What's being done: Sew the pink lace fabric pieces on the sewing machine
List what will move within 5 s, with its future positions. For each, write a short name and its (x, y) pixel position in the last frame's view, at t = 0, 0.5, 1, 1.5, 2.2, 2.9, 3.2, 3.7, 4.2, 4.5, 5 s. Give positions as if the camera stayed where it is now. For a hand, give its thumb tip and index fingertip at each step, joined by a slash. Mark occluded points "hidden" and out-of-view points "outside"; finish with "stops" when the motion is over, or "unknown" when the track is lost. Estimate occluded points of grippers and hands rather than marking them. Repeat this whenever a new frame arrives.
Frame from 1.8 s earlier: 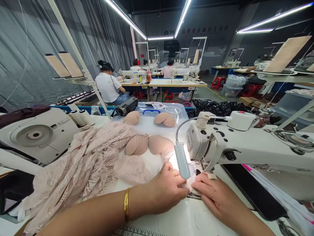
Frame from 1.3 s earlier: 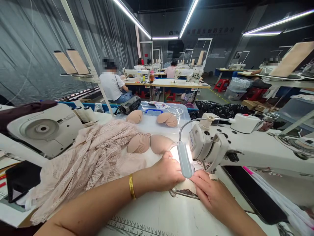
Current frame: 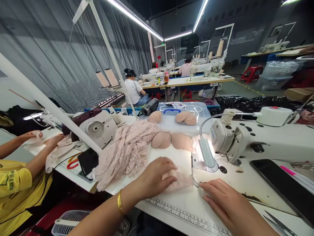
sheer pink lace piece: (178, 180) (188, 183) (183, 190) (181, 191) (182, 198) (189, 163) (186, 153) (186, 152) (186, 152) (185, 150) (184, 148)
beige foam bra cup: (182, 141) (182, 141) (182, 141) (184, 141) (185, 175) (194, 164) hidden hidden hidden hidden hidden
left hand: (178, 182)/(177, 174) (189, 169)/(174, 168) (182, 179)/(168, 180) (182, 142)/(182, 142) (182, 171)/(177, 165) (182, 169)/(181, 172) (192, 173)/(193, 178) (198, 171)/(197, 174) (205, 174)/(203, 173) (204, 173)/(198, 171) (205, 167)/(201, 168)
right hand: (206, 194)/(198, 189) (199, 185)/(193, 179) (208, 178)/(204, 184) (204, 170)/(202, 170) (208, 177)/(206, 170) (211, 181)/(204, 173) (213, 177)/(208, 183) (222, 177)/(208, 174) (221, 177)/(210, 177) (221, 175)/(212, 176) (221, 174)/(208, 168)

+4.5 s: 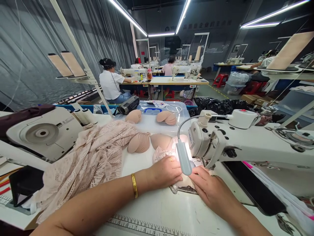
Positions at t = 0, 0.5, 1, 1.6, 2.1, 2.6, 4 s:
sheer pink lace piece: (163, 155) (163, 153) (163, 151) (162, 158) (155, 193) (159, 227) (184, 213)
beige foam bra cup: hidden hidden hidden (177, 177) (158, 210) outside (189, 202)
left hand: (182, 178)/(176, 177) (182, 172)/(179, 173) (182, 169)/(180, 171) (172, 174)/(178, 174) (141, 223)/(154, 220) (159, 225)/(168, 202) (171, 208)/(174, 218)
right hand: (197, 179)/(189, 181) (197, 178)/(186, 173) (197, 179)/(188, 179) (185, 181)/(183, 177) (174, 210)/(176, 191) unknown

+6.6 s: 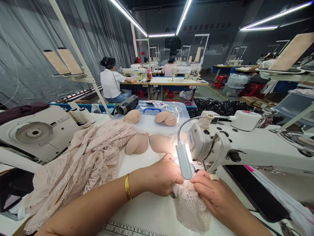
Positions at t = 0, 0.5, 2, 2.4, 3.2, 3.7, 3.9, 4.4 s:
sheer pink lace piece: (190, 203) (191, 194) (186, 180) (190, 179) (186, 179) (187, 178) stops
beige foam bra cup: (187, 190) (188, 184) (187, 184) (191, 184) (185, 185) (187, 183) stops
left hand: (173, 182)/(173, 186) (176, 179)/(176, 181) (180, 173)/(173, 178) (179, 202)/(177, 183) unknown
right hand: (203, 185)/(197, 196) (204, 183)/(193, 176) (190, 183)/(188, 176) (205, 176)/(198, 178) (196, 181)/(187, 175) (198, 177)/(192, 178) (198, 177)/(194, 181) (203, 175)/(197, 174)

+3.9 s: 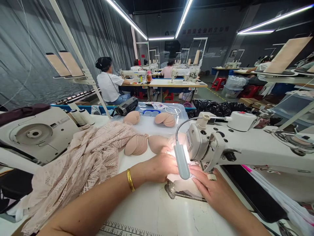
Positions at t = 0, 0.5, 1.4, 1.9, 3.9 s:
sheer pink lace piece: (186, 178) (187, 178) (187, 179) (185, 180) (164, 150)
left hand: (166, 171)/(182, 177) (172, 171)/(182, 176) (171, 173)/(178, 177) (171, 175)/(172, 178) (179, 138)/(176, 138)
right hand: (196, 178)/(193, 182) (201, 176)/(196, 175) (202, 176)/(201, 180) (202, 179)/(198, 179) (194, 178)/(187, 174)

